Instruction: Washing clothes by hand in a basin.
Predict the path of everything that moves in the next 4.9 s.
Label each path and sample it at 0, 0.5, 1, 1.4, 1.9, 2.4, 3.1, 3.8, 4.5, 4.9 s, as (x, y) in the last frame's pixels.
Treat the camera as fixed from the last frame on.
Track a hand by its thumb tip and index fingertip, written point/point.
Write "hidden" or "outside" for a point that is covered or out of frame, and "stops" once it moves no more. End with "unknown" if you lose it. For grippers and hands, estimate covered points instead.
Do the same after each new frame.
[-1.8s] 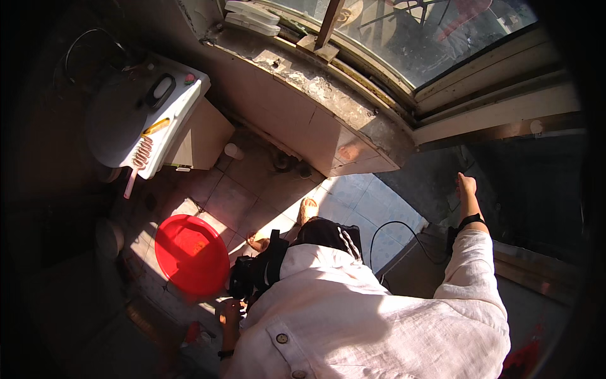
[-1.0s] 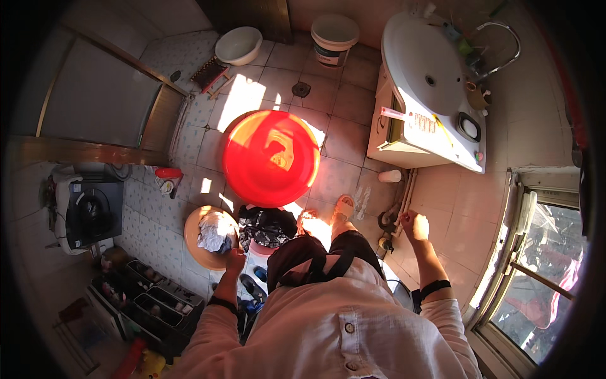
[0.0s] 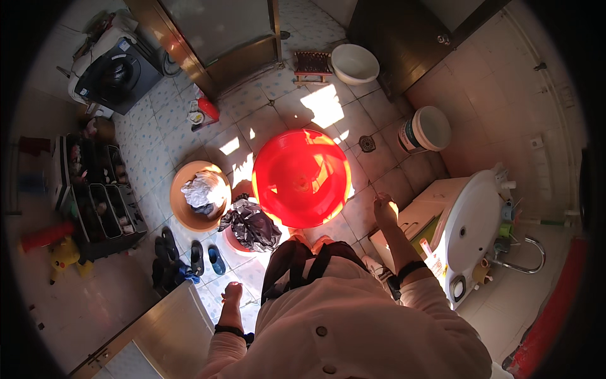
left hand: (241, 284)/(239, 282) (232, 283)/(230, 282) (236, 232)/(232, 229) (266, 199)/(261, 192) (274, 203)/(269, 199) (315, 154)/(306, 152) (313, 73)/(308, 74) (367, 43)/(366, 44) (372, 51)/(372, 53) (381, 65)/(381, 68)
right hand: (376, 198)/(377, 195) (376, 185)/(375, 182) (409, 176)/(408, 180) (408, 165)/(413, 160) (423, 156)/(421, 156) (433, 107)/(434, 111) (430, 90)/(436, 91) (405, 143)/(413, 154) (340, 105)/(339, 109) (301, 101)/(300, 99)

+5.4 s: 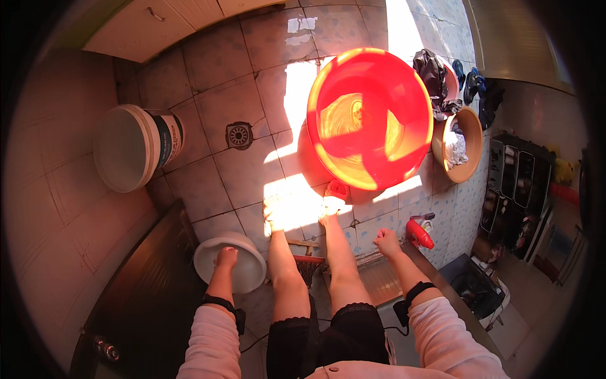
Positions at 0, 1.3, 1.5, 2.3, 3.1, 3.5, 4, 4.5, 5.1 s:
large red basin: (370, 118) (370, 118) (370, 118) (370, 118) (372, 127) (353, 132) stops
pink basin with black fabric: (437, 81) (437, 81) (437, 81) (437, 81) (437, 81) (437, 81) (437, 81) (437, 81) (429, 100)
left hand: (235, 249)/(232, 248) (280, 192)/(264, 176) (307, 157)/(300, 145) (314, 172)/(314, 169) (296, 205)/(291, 195) (293, 224)/(288, 218) (266, 212)/(264, 205) (329, 225)/(322, 219) (353, 199)/(355, 201)
right hand: (374, 240)/(380, 239) (374, 245)/(379, 246) (381, 217)/(383, 218) (321, 182)/(316, 176) (340, 192)/(343, 182) (312, 238)/(318, 222) (378, 230)/(380, 228) (423, 174)/(425, 168) (419, 113)/(420, 111)

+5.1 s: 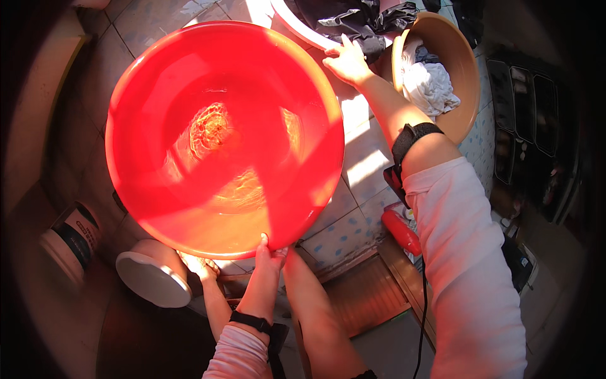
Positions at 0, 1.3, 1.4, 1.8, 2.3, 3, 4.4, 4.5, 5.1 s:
large red basin: (224, 139) (187, 181) (190, 178) (187, 176) (190, 166) stops
orange-brown basin: (436, 78) (435, 98) (436, 108) (396, 162) (390, 169) stops
pink basin with black fabric: (341, 19) (304, 103) stops
small wooden folding stool: (243, 303) (243, 303) (243, 303) (243, 303) (252, 303) (240, 291) hidden hidden (249, 282)
left hand: (265, 229)/(275, 227) (179, 263)/(185, 265) (182, 262)/(188, 267) (183, 275)/(184, 276) (185, 305)/(183, 298) (192, 270)/(190, 264) (196, 283)/(192, 273) (195, 285)/(191, 276) (208, 314)/(206, 306)
right hand: (330, 52)/(337, 45) (399, 133)/(411, 126) (396, 145)/(408, 136) (353, 227)/(367, 210) (304, 225)/(306, 220) (279, 258)/(281, 250) (274, 310)/(270, 300) (271, 312)/(266, 302) (244, 340)/(234, 321)

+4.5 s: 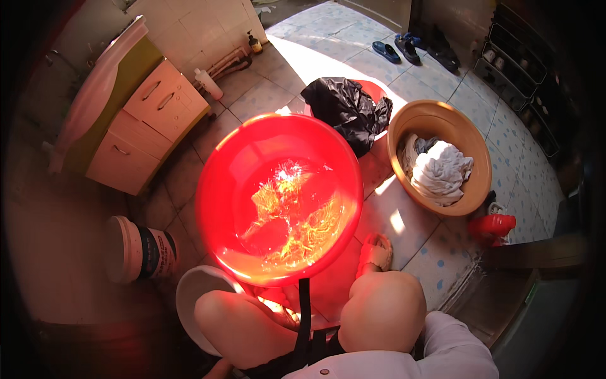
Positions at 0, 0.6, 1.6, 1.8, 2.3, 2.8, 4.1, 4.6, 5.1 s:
orange-brown basin: (439, 157) (439, 157) (439, 157) (439, 157) (439, 157) (439, 157) (441, 157) (426, 202) (428, 203)
small wooden folding stool: hidden (325, 316) (306, 304) (316, 305) hidden hidden hidden hidden hidden
bundle of white and yellow clothes: (440, 171) (440, 171) (440, 171) (440, 171) (440, 171) (440, 171) (440, 171) (440, 171) (438, 208)
left hand: (268, 291)/(268, 284) (275, 308)/(275, 304) (261, 282)/(264, 281) unknown
right hand: (363, 283)/(357, 263) (321, 276)/(313, 249) (297, 274)/(303, 270) (384, 284)/(387, 282) (465, 264)/(466, 266) (484, 232)/(484, 234) (414, 198)/(416, 190) (412, 256)/(413, 248) (406, 226)/(411, 209)

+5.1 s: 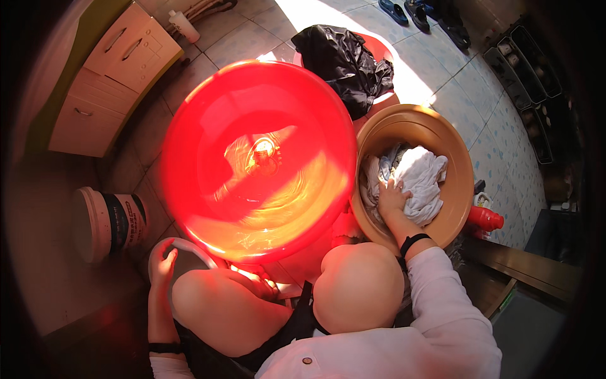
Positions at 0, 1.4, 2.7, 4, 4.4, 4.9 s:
orange-brown basin: (413, 178) (413, 178) (413, 178) (411, 186) (425, 181) (457, 158)
bundle of white and yellow clothes: (415, 183) (233, 173) (248, 179) (222, 178) (222, 186) (223, 187)
bundle of blue and dark clothes: (387, 166) (387, 166) (420, 158) (266, 130) stops
left hand: (174, 250)/(172, 241) (194, 231)/(194, 226) (176, 219)/(179, 216) (281, 204)/(282, 183) (269, 225)/(271, 203) (263, 222)/(272, 207)
right hand: (379, 197)/(385, 180) (279, 116)/(282, 94) (439, 171)/(440, 157) (432, 244)/(430, 240) (469, 228)/(475, 217) (482, 213)/(485, 205)

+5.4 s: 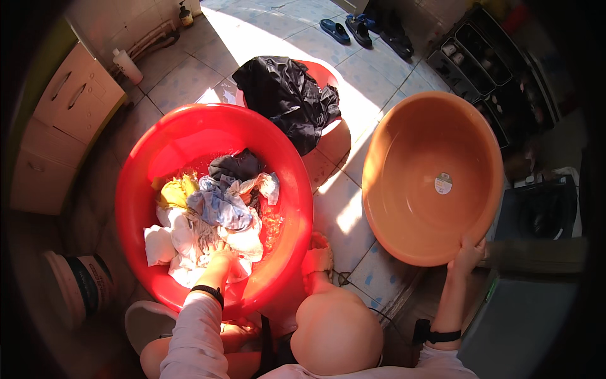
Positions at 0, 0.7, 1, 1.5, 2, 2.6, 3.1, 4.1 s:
large red basin: (214, 210) (214, 210) (210, 214) (214, 212) (215, 210) (209, 211) (188, 220) (183, 218)
orange-brown basin: (433, 179) (378, 189) (375, 181) stops
bundle of white and yellow clothes: (192, 235) (199, 247) (187, 248) (187, 248) (187, 248) (187, 248) (187, 248) (192, 250)
bundle of blue and dark clothes: (230, 191) (230, 191) (230, 191) (238, 194) (235, 214) (235, 214) (235, 214) (224, 205)
left hand: (236, 266)/(244, 250) (165, 235)/(157, 205) (146, 266)/(120, 245) (149, 261)/(124, 252) (148, 261)/(123, 247) (148, 265)/(135, 260) (109, 271)/(96, 258) (71, 243)/(58, 220)
right hand: (465, 233)/(474, 221) (378, 258)/(382, 256) (308, 221)/(308, 190) (210, 205)/(208, 185) (294, 170)/(284, 141) (295, 200)/(310, 175) (280, 212)/(300, 194) (222, 232)/(215, 224)

